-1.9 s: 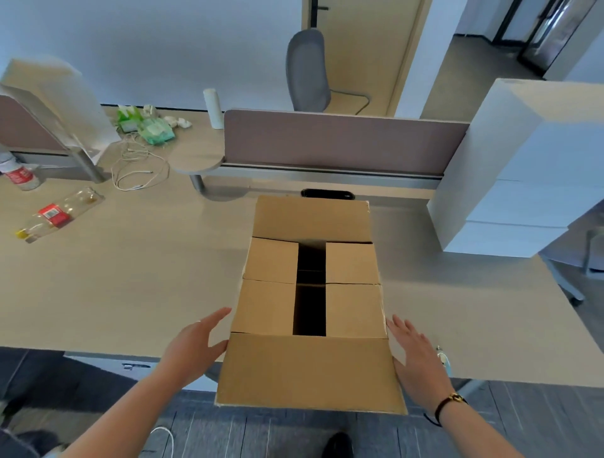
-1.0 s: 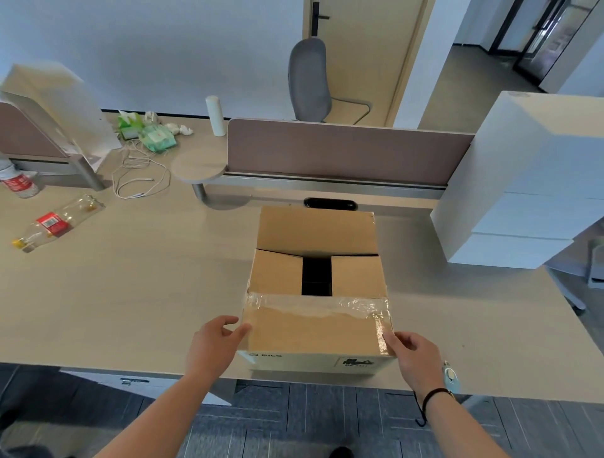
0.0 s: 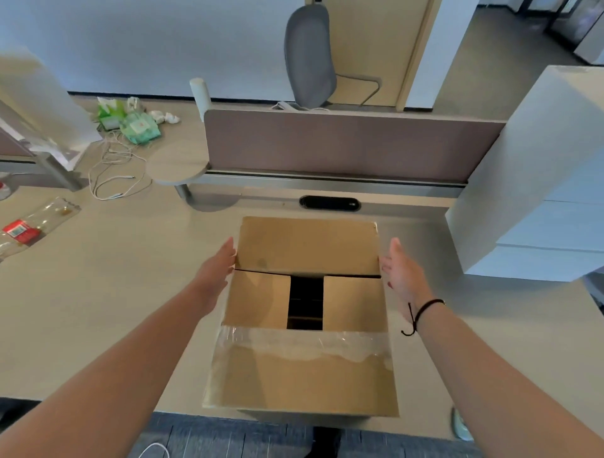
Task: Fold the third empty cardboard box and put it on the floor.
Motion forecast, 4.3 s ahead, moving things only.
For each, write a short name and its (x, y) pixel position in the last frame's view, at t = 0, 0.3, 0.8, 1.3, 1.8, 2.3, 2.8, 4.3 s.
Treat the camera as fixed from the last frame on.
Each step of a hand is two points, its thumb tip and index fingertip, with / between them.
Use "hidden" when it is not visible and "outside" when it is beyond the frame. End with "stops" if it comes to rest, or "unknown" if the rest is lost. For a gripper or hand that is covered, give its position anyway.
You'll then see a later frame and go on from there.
brown cardboard box with clear tape: (305, 326) (307, 326) (305, 341) (303, 341) (304, 342) (305, 340) (304, 343) (364, 387)
left hand: (233, 238)/(237, 249) (209, 237)/(231, 242) (250, 317)/(243, 292) (307, 341)/(300, 304) (307, 342)/(300, 305) (249, 306)/(218, 297) (245, 305)/(249, 319) (321, 327)/(318, 319)
right hand: (395, 239)/(377, 266) (420, 233)/(390, 239) (370, 311)/(373, 295) (308, 333)/(307, 301) (307, 333)/(306, 302) (352, 317)/(394, 304) (359, 319)/(393, 313) (458, 419)/(458, 410)

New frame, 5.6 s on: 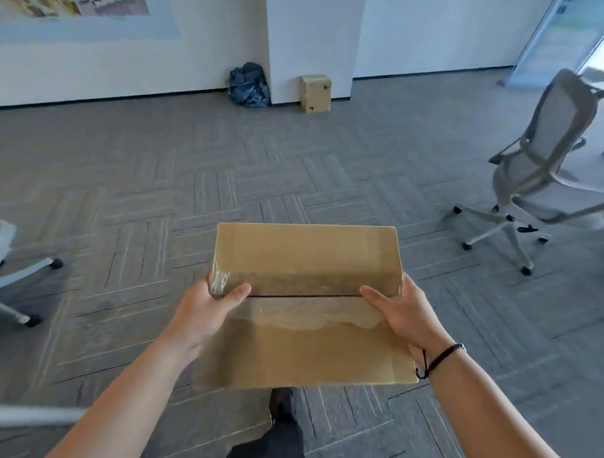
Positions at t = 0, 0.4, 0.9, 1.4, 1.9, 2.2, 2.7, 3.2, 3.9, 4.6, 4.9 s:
brown cardboard box with clear tape: (308, 305) (330, 192) (362, 132) (365, 90) (354, 53) (355, 49) (359, 33) (347, 19) (338, 19) (327, 25) (323, 38)
left hand: (251, 286)/(246, 281) (286, 174)/(282, 178) (328, 116)/(324, 117) (341, 79)/(335, 79) (334, 45)/(330, 45) (336, 42)/(333, 40) (340, 26)/(335, 25) (328, 17)/(330, 19) (322, 14)/(319, 20) (312, 22)/(308, 28) (309, 35)/(305, 39)
right hand: (361, 288)/(372, 275) (372, 182)/(379, 176) (393, 126)/(397, 123) (389, 85)/(392, 85) (373, 46)/(380, 51) (376, 45)/(376, 47) (378, 29)/(375, 31) (364, 14)/(362, 16) (351, 15)/(350, 16) (337, 21)/(337, 21) (333, 35)/(332, 36)

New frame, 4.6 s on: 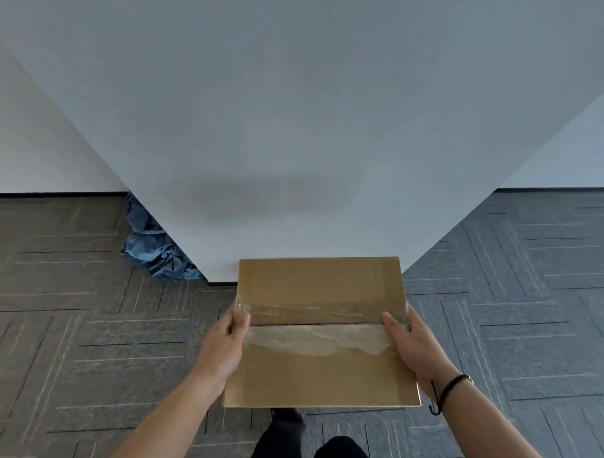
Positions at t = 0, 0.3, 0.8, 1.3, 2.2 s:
brown cardboard box with clear tape: (321, 331) (315, 290) (310, 288) (310, 271) (312, 275)
left hand: (247, 312)/(236, 300) (261, 274)/(252, 268) (271, 275)/(266, 274) (274, 262)/(271, 263) (276, 266)/(274, 267)
right hand: (384, 313)/(381, 302) (361, 277)/(360, 270) (342, 281)/(342, 278) (338, 262)/(339, 264) (339, 267)/(341, 271)

